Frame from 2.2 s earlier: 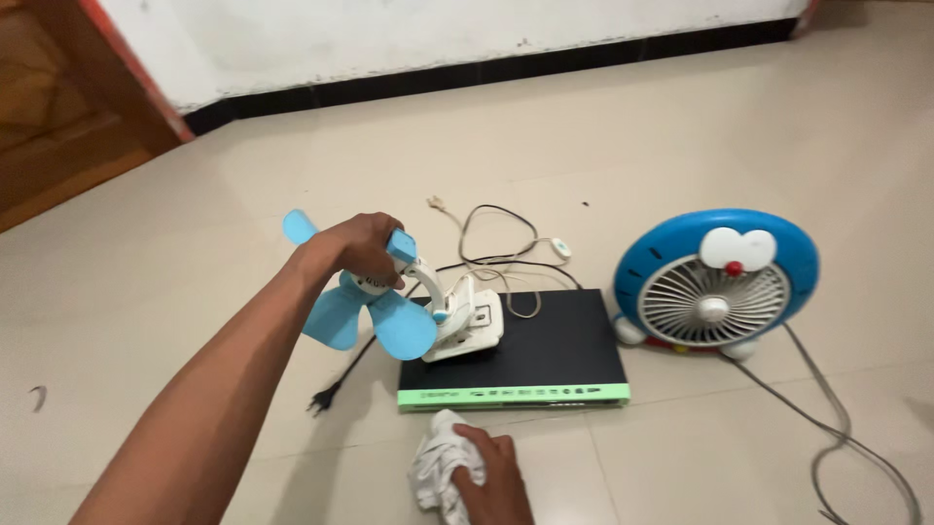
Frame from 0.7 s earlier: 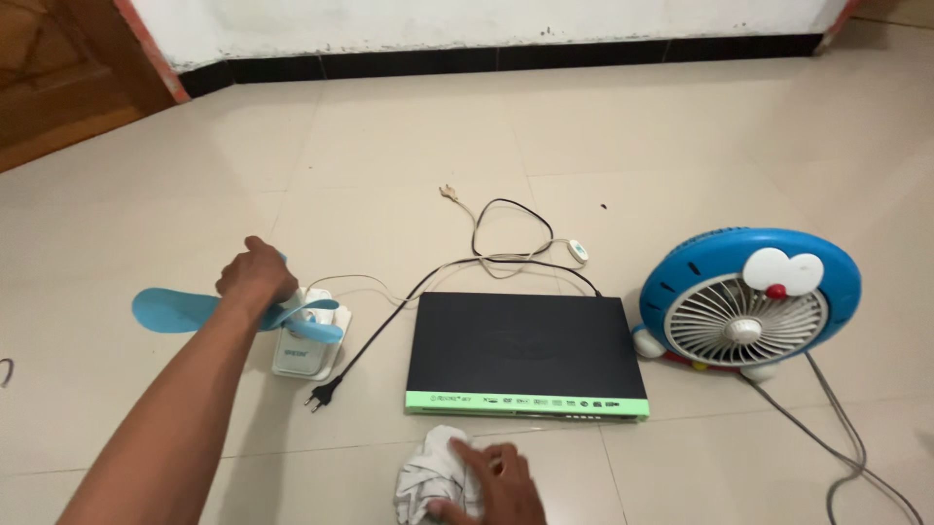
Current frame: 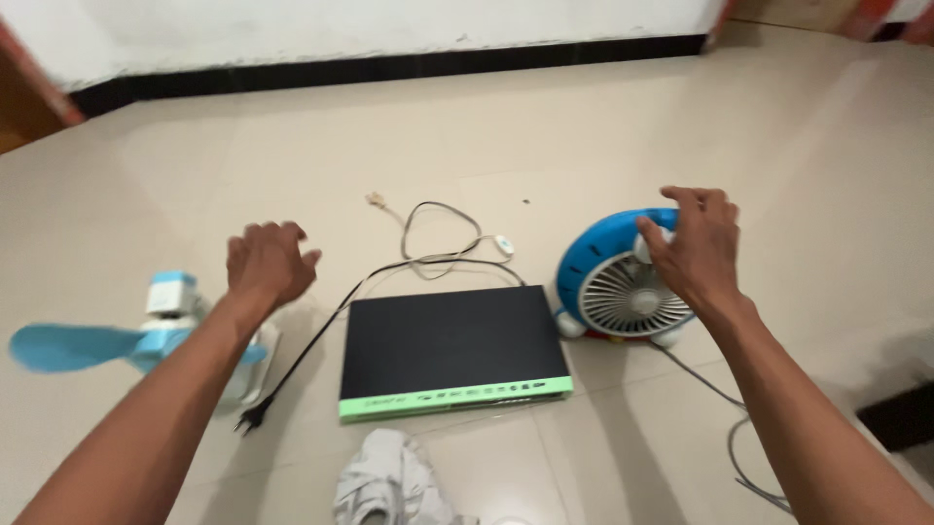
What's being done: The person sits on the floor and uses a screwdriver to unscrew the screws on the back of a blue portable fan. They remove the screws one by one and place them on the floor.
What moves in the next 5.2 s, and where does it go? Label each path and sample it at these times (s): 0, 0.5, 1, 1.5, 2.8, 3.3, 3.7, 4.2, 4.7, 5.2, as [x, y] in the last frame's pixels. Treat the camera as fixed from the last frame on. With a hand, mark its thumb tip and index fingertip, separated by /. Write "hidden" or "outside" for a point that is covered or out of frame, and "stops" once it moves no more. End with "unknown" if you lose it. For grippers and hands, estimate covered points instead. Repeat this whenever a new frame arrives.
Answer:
round blue Doraemon portable fan: [630, 280] [648, 278] [642, 270] [652, 245] [485, 278] [491, 283] [501, 292] [495, 285] stops
left hand: [316, 255]/[299, 241] [536, 273]/[522, 254] [610, 277]/[570, 254] [610, 246]/[571, 226] [434, 256]/[398, 264] [481, 278]/[441, 196] [489, 288]/[444, 206] [479, 267]/[440, 200] [480, 273]/[443, 203] [477, 259]/[447, 203]
right hand: [643, 225]/[666, 195] [669, 236]/[691, 226] [695, 260]/[706, 243] [710, 223]/[722, 201] [521, 229]/[534, 203] [532, 223]/[568, 200] [509, 302]/[528, 283] [513, 294]/[530, 287] [511, 295]/[525, 284] [514, 296]/[537, 278]

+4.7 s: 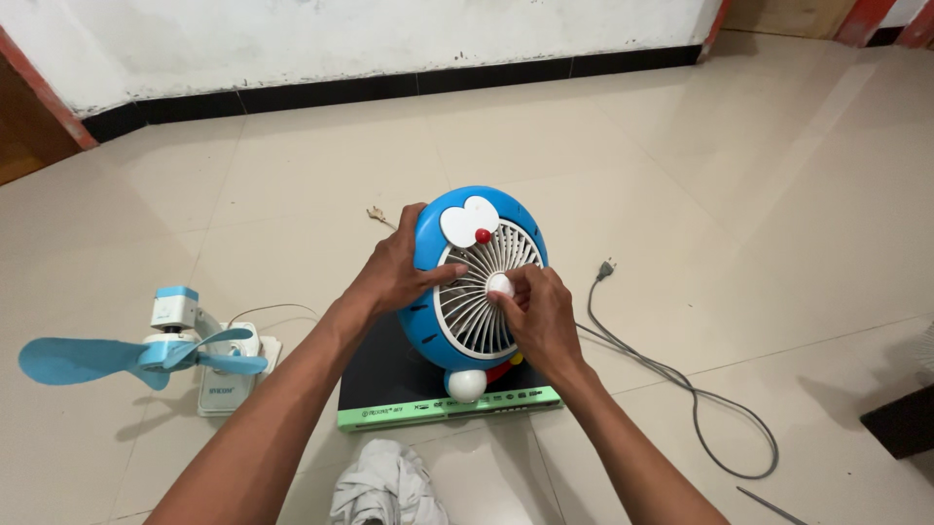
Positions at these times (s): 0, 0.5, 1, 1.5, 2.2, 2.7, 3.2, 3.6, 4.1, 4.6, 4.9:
round blue Doraemon portable fan: [476, 284] [475, 288] [475, 289] [480, 285] [479, 285] [481, 282] [484, 281] [483, 281] [481, 280] [489, 276] [498, 278]
left hand: [464, 274]/[429, 209] [460, 260]/[432, 209] [460, 267]/[430, 211] [464, 244]/[435, 209] [472, 265]/[437, 206] [481, 262]/[444, 205] [487, 259]/[445, 200] [492, 257]/[446, 204] [501, 241]/[450, 213] [442, 248]/[446, 230] [454, 240]/[443, 213]
right hand: [493, 294]/[507, 283] [495, 294]/[518, 277] [495, 304]/[502, 282] [505, 298]/[507, 275] [508, 305]/[519, 280] [518, 282]/[535, 294] [519, 273]/[537, 294] [521, 261]/[534, 288] [477, 305]/[519, 252] [490, 310]/[529, 241] [512, 304]/[539, 245]

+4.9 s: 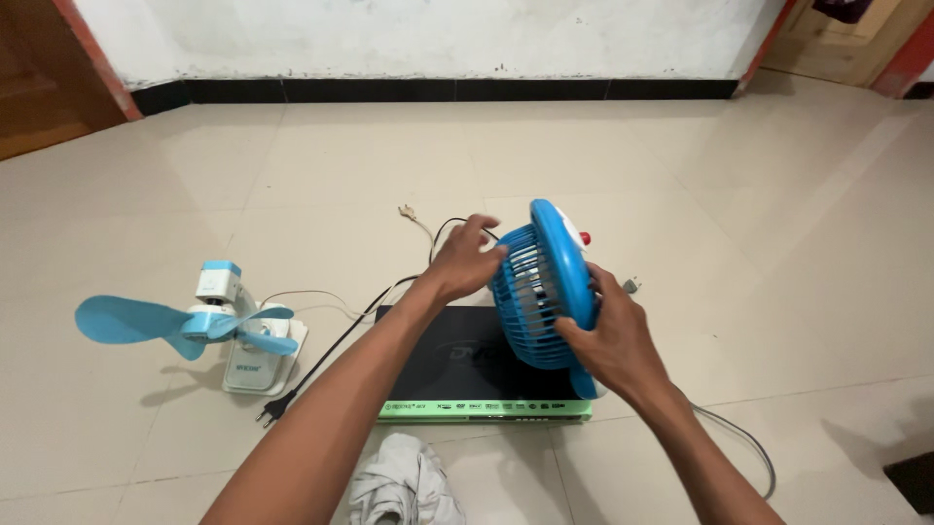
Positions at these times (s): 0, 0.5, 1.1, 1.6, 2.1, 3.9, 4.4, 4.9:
round blue Doraemon portable fan: [544, 292] [567, 295] [569, 286] [533, 292] [535, 297] [579, 317] [598, 320] [617, 323]
screwdriver with red patterned handle: hidden hidden hidden hidden hidden [800, 423] [892, 505] outside
left hand: [502, 249]/[491, 222] [584, 256]/[589, 218] [593, 242]/[572, 212] [552, 231]/[518, 212] [551, 239]/[542, 217] [580, 262]/[569, 237] unknown
right hand: [561, 319]/[591, 263] [618, 336]/[618, 278] [644, 304]/[612, 253] [608, 280]/[569, 247] [612, 281]/[600, 250] [776, 458]/[773, 431] outside/[839, 512] [882, 464]/[877, 469]

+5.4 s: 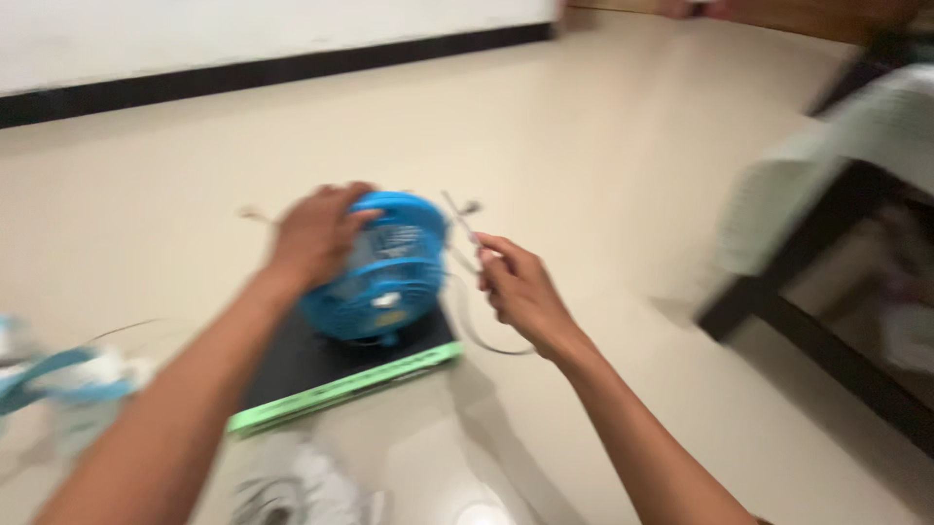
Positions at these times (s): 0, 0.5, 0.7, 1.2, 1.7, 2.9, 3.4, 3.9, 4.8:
round blue Doraemon portable fan: [376, 270] [337, 272] [331, 271] [333, 264] [330, 261] [326, 259] [333, 281] [339, 284] [339, 297]
screwdriver with red patterned handle: [476, 241] [399, 262] [392, 256] [394, 237] [389, 235] [394, 238] [405, 233] [399, 238] [332, 263]
left hand: [372, 212]/[372, 195] [329, 203]/[323, 193] [328, 201]/[323, 192] [329, 190]/[325, 185] [326, 186]/[322, 183] [320, 178]/[317, 180] [329, 213]/[326, 204] [323, 215]/[323, 200] [232, 110]/[258, 132]
right hand: [486, 257]/[473, 246] [402, 269]/[396, 260] [396, 257]/[392, 250] [387, 235]/[386, 230] [383, 236]/[385, 226] [398, 242]/[389, 247] [408, 233]/[390, 227] [404, 244]/[378, 255] [335, 263]/[317, 283]

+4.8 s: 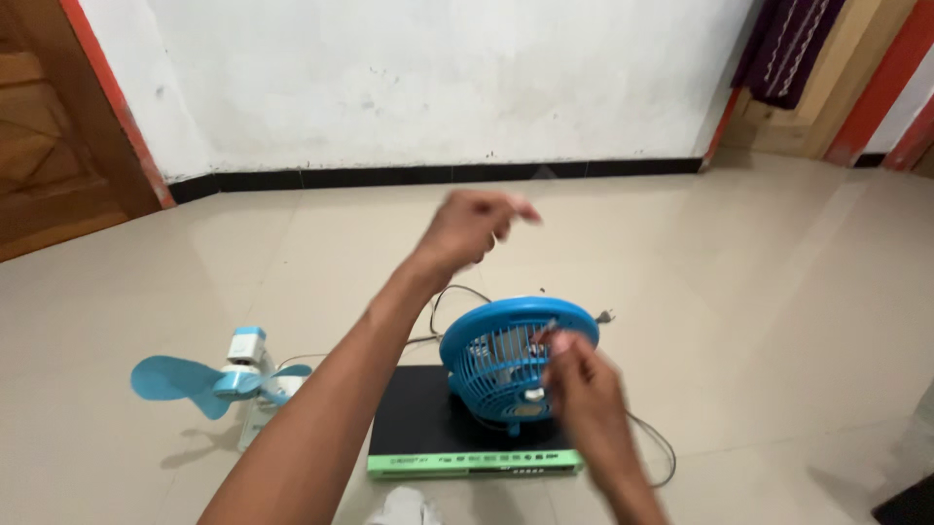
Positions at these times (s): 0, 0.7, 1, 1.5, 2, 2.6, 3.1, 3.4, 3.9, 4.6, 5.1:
screwdriver with red patterned handle: [552, 338] [597, 323] [593, 331] [584, 344] [625, 385] [591, 369] [586, 353] [581, 356] [583, 364] [580, 371] [587, 367]
left hand: [507, 210]/[516, 227] [550, 313]/[544, 313] [554, 323]/[549, 327] [557, 336]/[552, 338] [566, 284]/[554, 259] [559, 298]/[553, 289] [556, 294]/[548, 289] [555, 296]/[548, 291] [561, 301]/[555, 291] [562, 308]/[556, 299] [561, 309]/[555, 300]
right hand: [557, 339]/[532, 351] [605, 337]/[603, 329] [604, 346]/[599, 335] [592, 351]/[583, 345] [635, 410]/[615, 389] [593, 379]/[585, 366] [589, 359]/[581, 351] [583, 363]/[571, 354] [587, 369]/[577, 364] [588, 376]/[568, 370] [589, 378]/[588, 375]

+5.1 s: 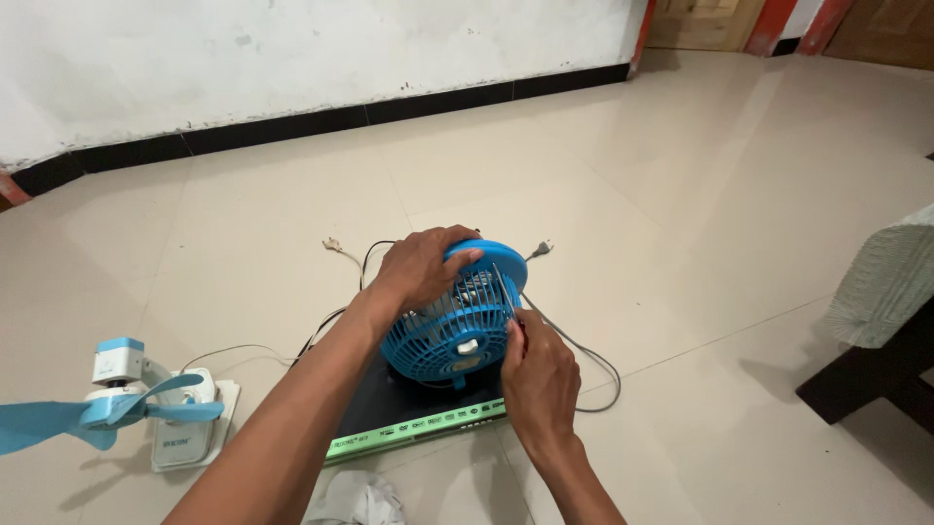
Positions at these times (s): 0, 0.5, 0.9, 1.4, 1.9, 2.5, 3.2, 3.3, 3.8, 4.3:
screwdriver with red patterned handle: [514, 312] [522, 324] [527, 325] [519, 327] [521, 324] [524, 322] [528, 328] [528, 328] [527, 317] [532, 331]
left hand: [479, 253]/[474, 243] [481, 255]/[477, 242] [478, 256]/[474, 243] [480, 287]/[473, 240] stops
right hand: [516, 324]/[516, 320] [530, 317]/[516, 334] [524, 326]/[527, 353] [530, 327]/[518, 345] [523, 323]/[521, 351] [519, 327]/[531, 336] [535, 319]/[525, 331] [534, 320]/[527, 331] [527, 327]/[535, 331] [538, 320]/[521, 342]

